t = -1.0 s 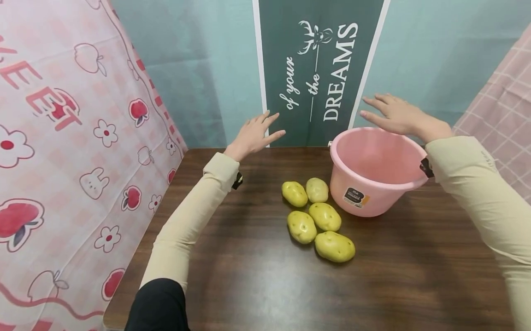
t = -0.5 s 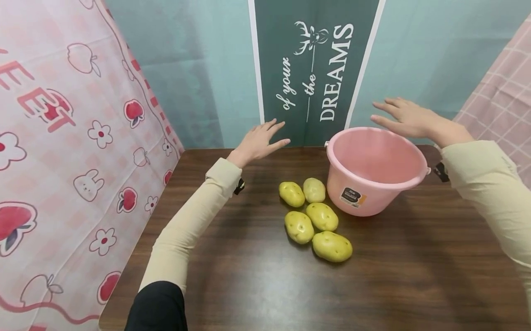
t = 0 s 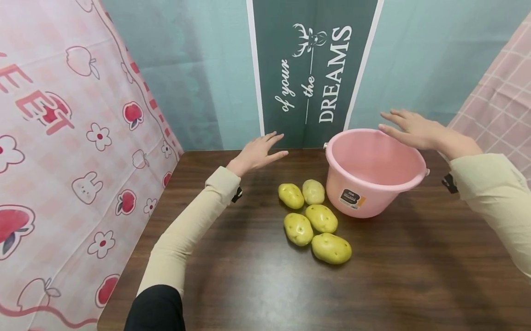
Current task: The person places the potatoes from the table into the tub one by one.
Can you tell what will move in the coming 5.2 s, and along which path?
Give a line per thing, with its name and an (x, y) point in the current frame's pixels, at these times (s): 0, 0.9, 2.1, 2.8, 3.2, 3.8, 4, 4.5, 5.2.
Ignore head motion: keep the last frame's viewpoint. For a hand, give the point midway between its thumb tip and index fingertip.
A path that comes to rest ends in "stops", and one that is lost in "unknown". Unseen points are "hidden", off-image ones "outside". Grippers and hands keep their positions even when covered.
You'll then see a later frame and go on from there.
small yellow potato: (290, 196) (290, 196) (290, 196) (290, 196) (294, 198) (294, 196) (294, 197) (294, 195) (296, 184)
left hand: (291, 143) (296, 166) (306, 187) (308, 193) (307, 193) (308, 199) (307, 200) (307, 199) (309, 187)
right hand: (391, 117) (394, 135) unknown

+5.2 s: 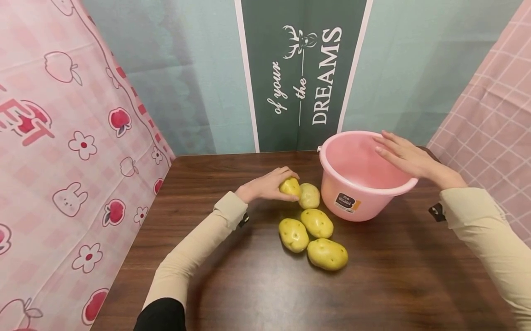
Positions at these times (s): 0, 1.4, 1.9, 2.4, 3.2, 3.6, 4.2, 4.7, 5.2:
small yellow potato: (289, 188) (293, 171) (294, 164) (301, 157) (310, 151) (315, 148) (326, 147) (334, 148) (338, 150)
left hand: (303, 191) (307, 173) (308, 165) (316, 158) (326, 152) (331, 149) (342, 147) (351, 148) (355, 149)

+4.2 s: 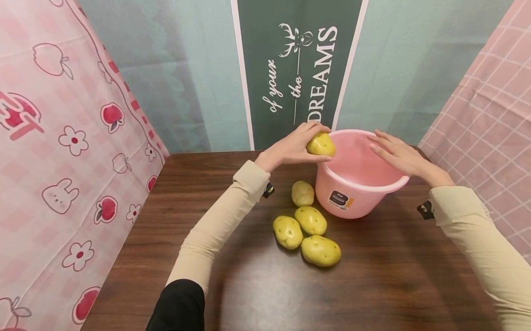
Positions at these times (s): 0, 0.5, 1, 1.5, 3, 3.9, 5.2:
small yellow potato: (321, 145) (329, 146) (333, 148) (355, 183) stops
left hand: (337, 145) (346, 146) (349, 147) (331, 147) (310, 165) (311, 175) (313, 184)

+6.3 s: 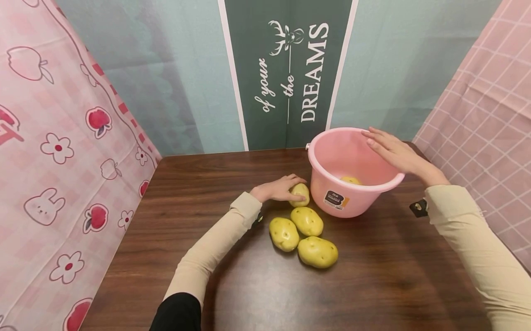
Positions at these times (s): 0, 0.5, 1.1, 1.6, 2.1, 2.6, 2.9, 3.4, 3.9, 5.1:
pale round potato: (299, 195) (299, 195) (299, 194) (300, 193) (296, 187) (294, 182) (294, 179) (293, 174) (292, 170) (290, 163)
left hand: (312, 192) (313, 192) (313, 194) (313, 194) (309, 186) (307, 181) (306, 178) (305, 173) (305, 168) (304, 160)

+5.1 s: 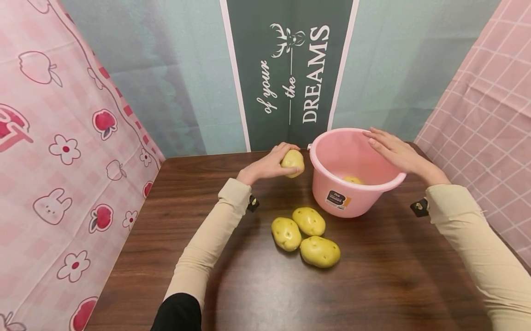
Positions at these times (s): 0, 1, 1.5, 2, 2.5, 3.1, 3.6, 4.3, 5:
pale round potato: (292, 164) (293, 158) (294, 154) (294, 152) (296, 150) (299, 147) (302, 145) (309, 143) (314, 141)
left hand: (306, 161) (306, 155) (308, 150) (308, 149) (309, 146) (313, 143) (317, 141) (324, 138) (329, 137)

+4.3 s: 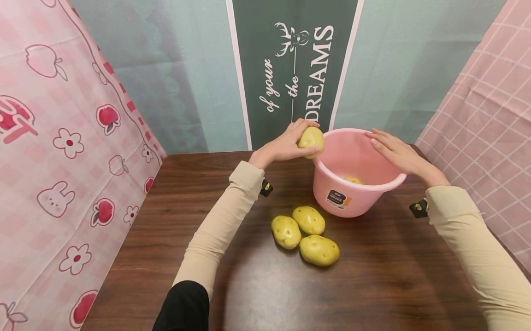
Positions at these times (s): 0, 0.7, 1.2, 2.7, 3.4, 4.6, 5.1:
pale round potato: (311, 143) (316, 141) (321, 141) (330, 141) (336, 142) (341, 149) hidden
left hand: (326, 137) (331, 136) (336, 136) (346, 136) (352, 138) (357, 142) (348, 142)

